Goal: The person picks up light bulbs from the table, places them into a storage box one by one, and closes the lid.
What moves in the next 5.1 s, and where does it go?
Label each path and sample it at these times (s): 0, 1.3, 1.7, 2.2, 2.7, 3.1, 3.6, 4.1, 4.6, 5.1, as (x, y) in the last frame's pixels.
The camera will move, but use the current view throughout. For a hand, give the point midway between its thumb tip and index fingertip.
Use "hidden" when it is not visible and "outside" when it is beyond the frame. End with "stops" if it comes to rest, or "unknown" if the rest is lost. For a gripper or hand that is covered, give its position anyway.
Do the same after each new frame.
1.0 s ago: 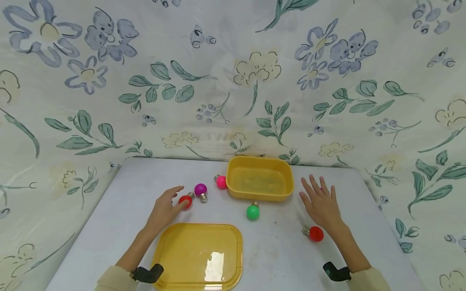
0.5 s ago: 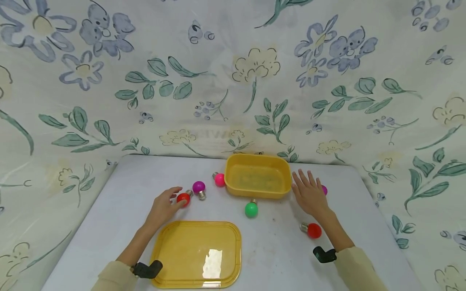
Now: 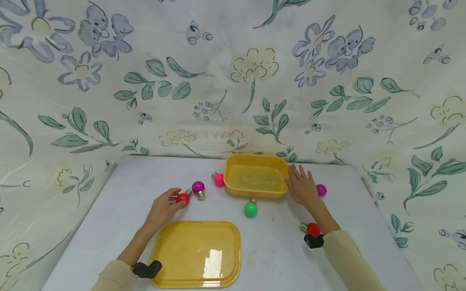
red light bulb: (183, 199) (215, 180) (243, 174) (259, 177) (269, 182) (271, 184) (272, 185) stops
left hand: (173, 195) (204, 180) (230, 173) (247, 175) (256, 178) (258, 181) (258, 182) (259, 179) (245, 173) (214, 171)

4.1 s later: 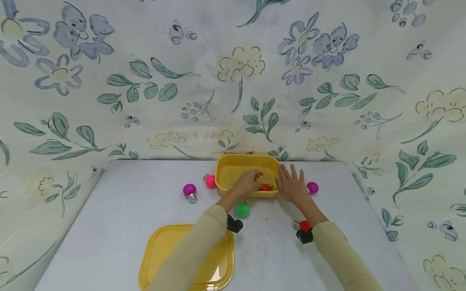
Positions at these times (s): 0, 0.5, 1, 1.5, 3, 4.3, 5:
purple light bulb: (190, 192) (190, 192) (190, 192) (190, 192) (197, 184) (242, 181) (244, 183)
left hand: (251, 179) (236, 173) (204, 172) (182, 181) (186, 182) (232, 179) (234, 182)

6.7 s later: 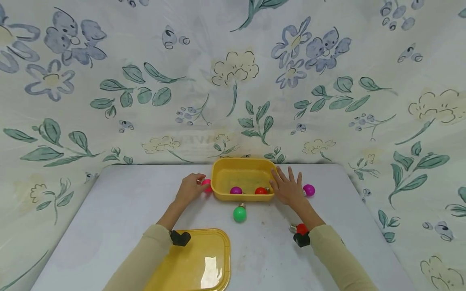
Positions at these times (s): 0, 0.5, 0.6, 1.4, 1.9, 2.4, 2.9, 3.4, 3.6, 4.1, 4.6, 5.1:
pink light bulb: (207, 186) (205, 184) (206, 184) (216, 169) (237, 175) (247, 181) (247, 185) (248, 185) (250, 185) stops
left hand: (196, 180) (196, 182) (195, 182) (207, 168) (227, 174) (236, 180) (237, 183) (237, 183) (236, 182) (234, 186) (231, 204) (231, 210)

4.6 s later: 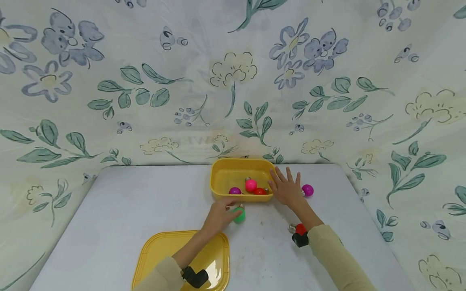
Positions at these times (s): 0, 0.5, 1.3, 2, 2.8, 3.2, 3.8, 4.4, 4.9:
green light bulb: (239, 214) (239, 213) (238, 197) (231, 177) (232, 181) (232, 181) (232, 181) (228, 180) (228, 180)
left hand: (230, 205) (230, 211) (227, 196) (221, 176) (221, 180) (221, 180) (220, 177) (206, 170) (206, 171)

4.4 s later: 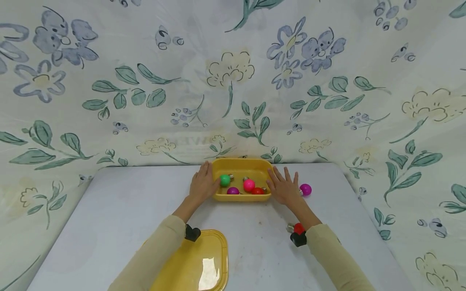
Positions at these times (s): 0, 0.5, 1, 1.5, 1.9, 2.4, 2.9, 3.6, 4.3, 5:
red light bulb: (298, 229) (298, 229) (298, 229) (298, 229) (299, 230) (297, 227) (289, 209) (275, 180) (263, 174) (257, 176)

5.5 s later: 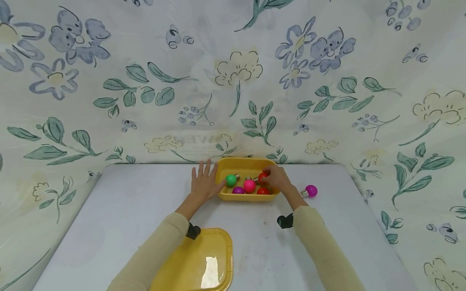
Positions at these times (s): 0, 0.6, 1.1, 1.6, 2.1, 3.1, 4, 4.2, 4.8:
purple light bulb: (310, 191) (310, 191) (310, 191) (310, 191) (310, 191) (310, 190) (310, 187) (308, 182) (295, 171)
right hand: (250, 175) (250, 175) (257, 171) (268, 171) (286, 176) (296, 188) (296, 185) (296, 180) (282, 168)

